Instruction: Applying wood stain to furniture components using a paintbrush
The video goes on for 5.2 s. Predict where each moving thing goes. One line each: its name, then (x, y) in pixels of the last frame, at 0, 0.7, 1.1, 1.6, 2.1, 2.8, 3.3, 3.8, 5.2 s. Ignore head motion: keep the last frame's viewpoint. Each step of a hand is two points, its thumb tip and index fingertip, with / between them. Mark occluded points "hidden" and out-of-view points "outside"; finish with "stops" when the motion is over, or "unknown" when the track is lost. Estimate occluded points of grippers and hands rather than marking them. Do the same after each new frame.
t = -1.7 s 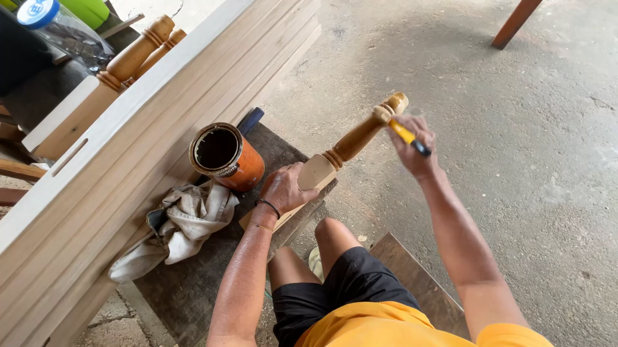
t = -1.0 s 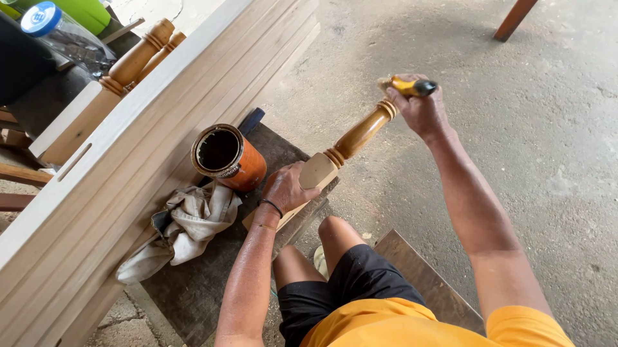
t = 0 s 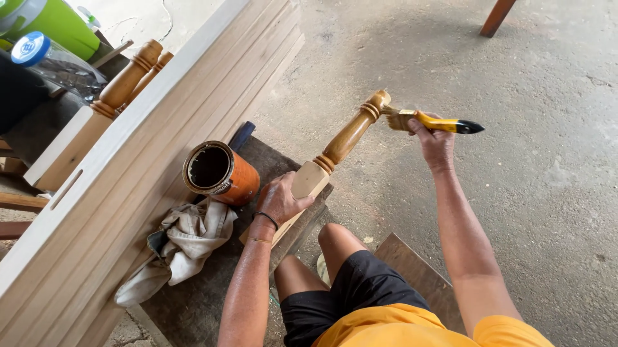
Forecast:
yellow-handled paintbrush: (428, 121) (415, 83) (433, 123) (455, 119) (411, 98) (365, 77) (413, 92) (418, 100) (324, 86)
left hand: (315, 197)/(297, 185) (315, 199)/(297, 183) (313, 198)/(299, 174) (297, 188)/(295, 176) (312, 203)/(293, 179) stops
right hand: (410, 118)/(413, 118) (393, 81)/(397, 81) (414, 120)/(418, 118) (432, 112)/(437, 113) (389, 96)/(395, 92) (350, 88)/(357, 90) (394, 94)/(400, 92) (401, 97)/(405, 97) (334, 103)/(339, 107)

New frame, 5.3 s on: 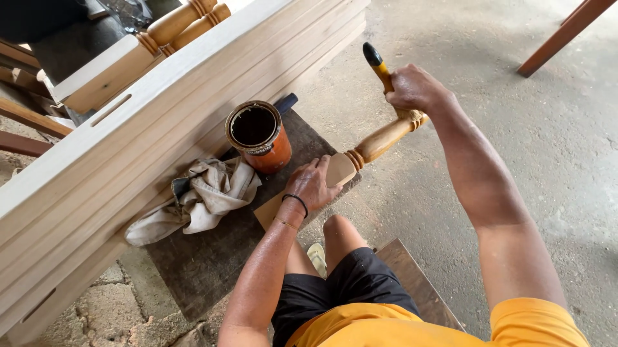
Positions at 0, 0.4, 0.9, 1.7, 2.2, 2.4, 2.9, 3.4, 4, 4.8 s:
yellow-handled paintbrush: (383, 75) (422, 97) (446, 130) (434, 143) (397, 166) (402, 160) (399, 151) (417, 128) (426, 128) (388, 151)
right hand: (393, 96)/(395, 101) (408, 109)/(414, 111) (427, 127)/(436, 122) (418, 136)/(423, 134) (376, 166)/(381, 162) (378, 158)/(383, 155) (378, 150)/(384, 147) (407, 123)/(413, 117) (406, 124)/(413, 118) (370, 160)/(368, 148)

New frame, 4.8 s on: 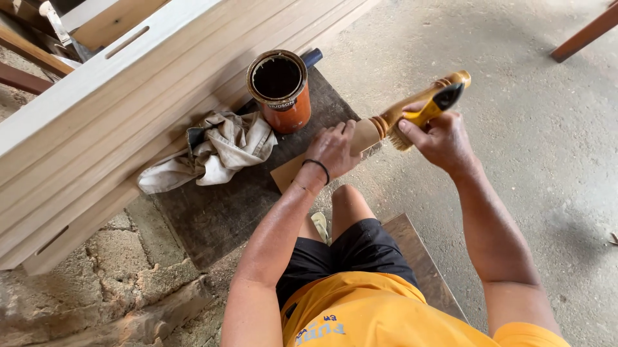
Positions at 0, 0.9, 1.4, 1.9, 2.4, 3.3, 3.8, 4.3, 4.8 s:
yellow-handled paintbrush: (425, 114) (447, 133) (499, 86) (533, 82) (527, 113) (447, 122) (467, 97) (516, 159) (514, 195)
turned wooden furniture leg: (378, 128) (383, 130) (384, 131) (379, 128) (380, 121) (376, 122) (374, 124) (361, 148) (342, 157)
left hand: (358, 154)/(352, 124) (361, 161)/(363, 128) (362, 163)/(365, 128) (363, 156)/(353, 121) (364, 131)/(358, 131) (364, 148)/(354, 119) (367, 149)/(352, 121) (337, 164)/(336, 145) (339, 185)/(314, 147)
right hand: (403, 122)/(404, 109) (422, 131)/(431, 116) (470, 80)/(482, 68) (507, 76)/(518, 63) (505, 101)/(512, 95) (424, 121)/(432, 110) (447, 91)/(454, 85) (515, 154)/(517, 155) (506, 184)/(505, 187)

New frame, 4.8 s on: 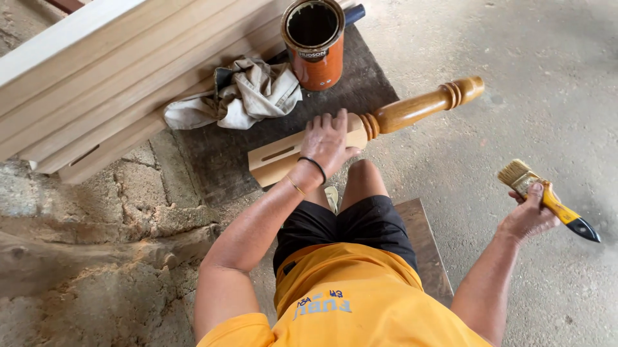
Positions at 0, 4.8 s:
yellow-handled paintbrush: (547, 198) (562, 189)
turned wooden furniture leg: (368, 125) (431, 67)
left hand: (360, 154)/(341, 110) (327, 257)/(285, 151)
right hand: (540, 184)/(539, 188) (551, 175)/(566, 172)

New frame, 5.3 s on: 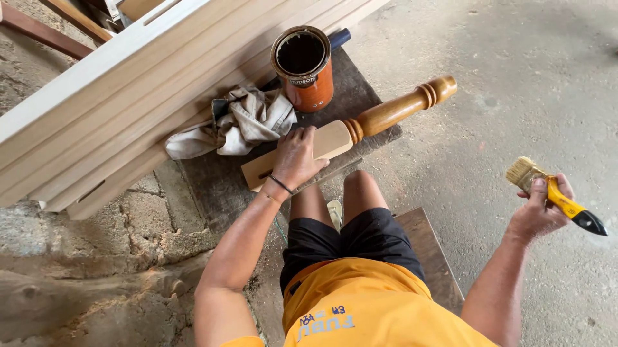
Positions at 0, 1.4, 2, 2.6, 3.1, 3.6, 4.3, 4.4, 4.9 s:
yellow-handled paintbrush: (554, 193) hidden hidden (493, 51) (472, 67) (514, 148) (499, 152) (509, 155) (539, 163)
turned wooden furniture leg: (351, 132) outside outside outside outside hidden hidden hidden hidden
left hand: (325, 164)/(314, 132) outside (218, 5)/outside outside outside (268, 161)/(265, 150) (277, 133)/(231, 104) (280, 126)/(237, 98) (269, 138)/(249, 119)

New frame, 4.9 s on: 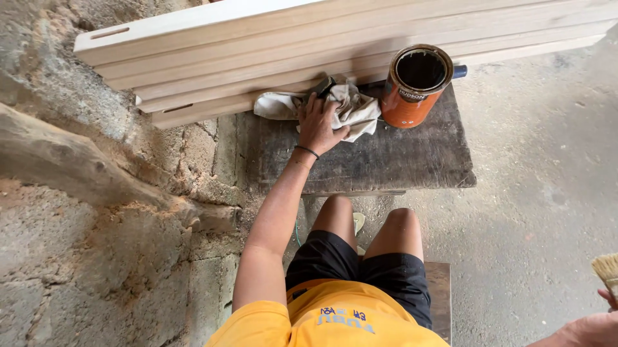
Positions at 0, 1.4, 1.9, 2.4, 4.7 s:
yellow-handled paintbrush: (610, 277) hidden hidden (592, 229) hidden
long pale slotted wooden plank: (251, 7) (251, 7) outside outside (451, 145)
left hand: (346, 132)/(338, 106) (340, 24)/outside (327, 24)/outside (326, 30)/outside (342, 137)/(342, 117)

